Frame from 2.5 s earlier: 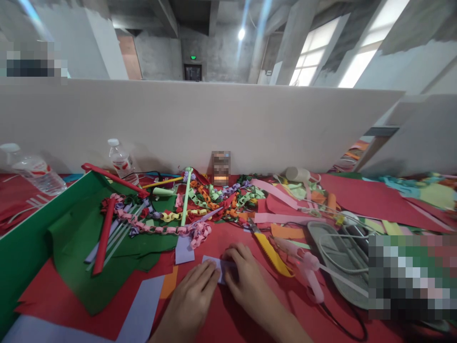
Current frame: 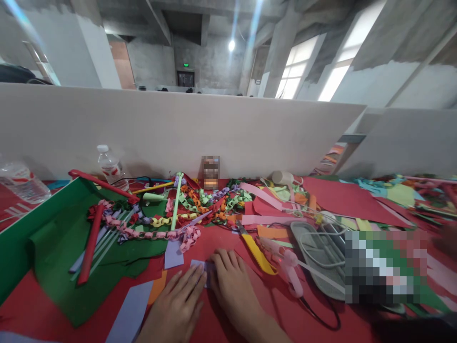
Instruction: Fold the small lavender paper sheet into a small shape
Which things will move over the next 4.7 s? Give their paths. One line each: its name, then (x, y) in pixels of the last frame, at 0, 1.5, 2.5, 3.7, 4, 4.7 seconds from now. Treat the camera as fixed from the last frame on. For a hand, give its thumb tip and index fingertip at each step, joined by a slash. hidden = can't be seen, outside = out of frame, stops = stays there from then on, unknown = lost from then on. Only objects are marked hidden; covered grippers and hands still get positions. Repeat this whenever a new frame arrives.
left hand: (198, 295)/(209, 275) (179, 304)/(187, 286) (198, 258)/(195, 272) (204, 262)/(209, 265) (203, 262)/(209, 267) (199, 261)/(199, 277)
right hand: (217, 270)/(210, 264) (229, 277)/(214, 263) (208, 259)/(208, 257) (204, 259)/(209, 267) (204, 259)/(209, 266) (208, 259)/(209, 258)

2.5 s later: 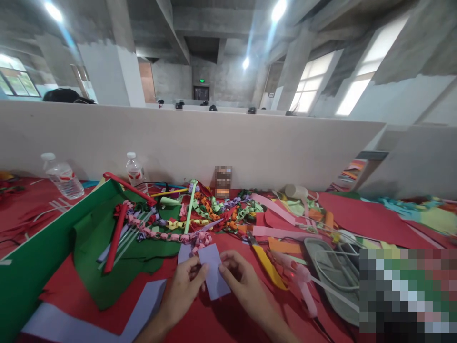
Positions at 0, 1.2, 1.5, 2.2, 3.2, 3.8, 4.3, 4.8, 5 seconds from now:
small lavender paper square: (214, 272) (215, 271) (214, 271) (213, 273) (213, 291) stops
left hand: (210, 263)/(206, 276) (217, 266)/(220, 271) (216, 266)/(220, 273) (211, 265)/(210, 281) (203, 284)/(214, 280) (191, 301)/(212, 300) (186, 303)/(210, 303) stops
right hand: (220, 265)/(220, 262) (216, 264)/(220, 273) (216, 264)/(220, 272) (220, 265)/(220, 265) (228, 300)/(211, 284) (225, 303)/(212, 287) (223, 320)/(208, 307) (221, 315)/(209, 308) (230, 318)/(215, 312)

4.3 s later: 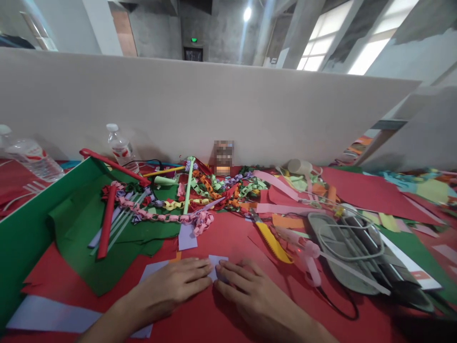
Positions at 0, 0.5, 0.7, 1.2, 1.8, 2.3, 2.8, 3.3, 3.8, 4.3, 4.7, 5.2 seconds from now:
small lavender paper square: (216, 268) (217, 268) (217, 269) (218, 271) (223, 255) (223, 257) (221, 249) (222, 250) (215, 247) (217, 261) (215, 268) (223, 266)
left hand: (191, 283)/(216, 281) (195, 285)/(214, 284) (193, 285)/(214, 284) (191, 286)/(209, 284) (200, 249)/(209, 239) (220, 256)/(221, 255) (222, 268)/(220, 234) (218, 266)/(216, 234) (205, 245)/(205, 227) (214, 247)/(214, 251) (213, 249)/(215, 251) (217, 252)/(216, 252)
right hand: (230, 296)/(214, 285) (228, 292)/(215, 286) (237, 294)/(221, 289) (242, 292)/(223, 289) (225, 261)/(223, 263) (225, 252)/(229, 264) (222, 252)/(230, 266) (221, 254)/(224, 265) (233, 244)/(239, 255) (228, 243)/(227, 250) (226, 245)/(226, 251) (233, 240)/(231, 246)

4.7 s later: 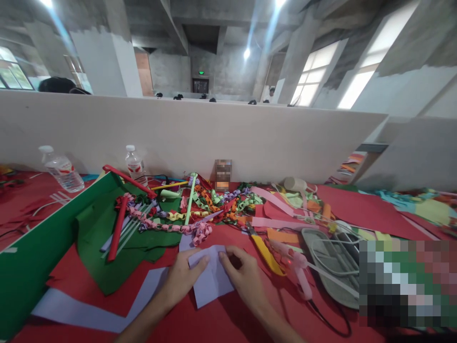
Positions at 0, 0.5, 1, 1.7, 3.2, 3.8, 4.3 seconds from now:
small lavender paper square: (211, 274) (217, 272) (213, 263) (209, 261) (218, 268) stops
left hand: (209, 256)/(211, 260) (213, 259)/(212, 260) (210, 253)/(211, 250) (204, 246)/(206, 241) (211, 288)/(222, 274) stops
right hand: (221, 252)/(221, 259) (227, 247)/(225, 255) (223, 251)/(221, 250) (234, 256)/(227, 235) (233, 269)/(226, 268) (232, 272)/(219, 259) (234, 274)/(221, 262)

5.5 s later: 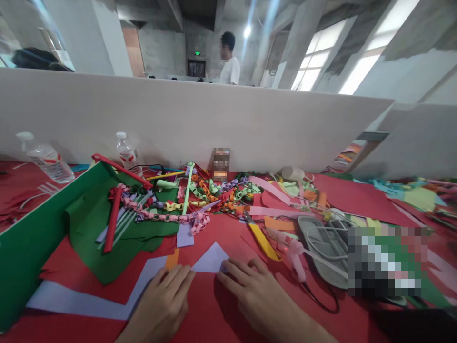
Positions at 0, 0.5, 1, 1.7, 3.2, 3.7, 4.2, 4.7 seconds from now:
small lavender paper square: (214, 261) (215, 261) (211, 262) (203, 279) (211, 278) (208, 274) stops
left hand: (185, 289)/(196, 274) (181, 287)/(193, 272) (180, 287)/(191, 274) (197, 291)/(202, 256) (200, 288)/(210, 268) (208, 301)/(216, 280) stops
right hand: (235, 288)/(218, 278) (272, 300)/(239, 276) (220, 271)/(215, 242) (215, 265)/(203, 267) (226, 271)/(221, 277) (226, 271)/(218, 272) (225, 274)/(215, 268) (228, 277)/(216, 270)

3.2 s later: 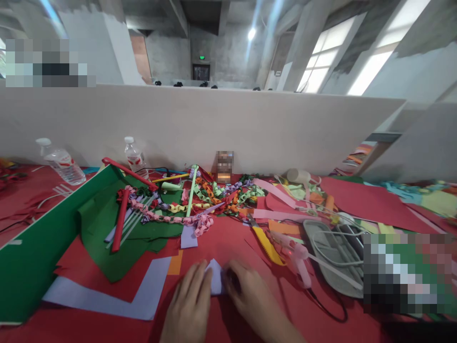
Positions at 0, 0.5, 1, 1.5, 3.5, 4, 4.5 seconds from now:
left hand: (202, 290)/(212, 271) (211, 303)/(219, 283) (214, 302)/(219, 281) (211, 300)/(219, 282) unknown
right hand: (228, 274)/(224, 280) (228, 274)/(221, 275) (228, 277)/(218, 270) (230, 280)/(219, 273) (260, 314)/(242, 294) (236, 300)/(234, 277) (236, 277)/(228, 271)

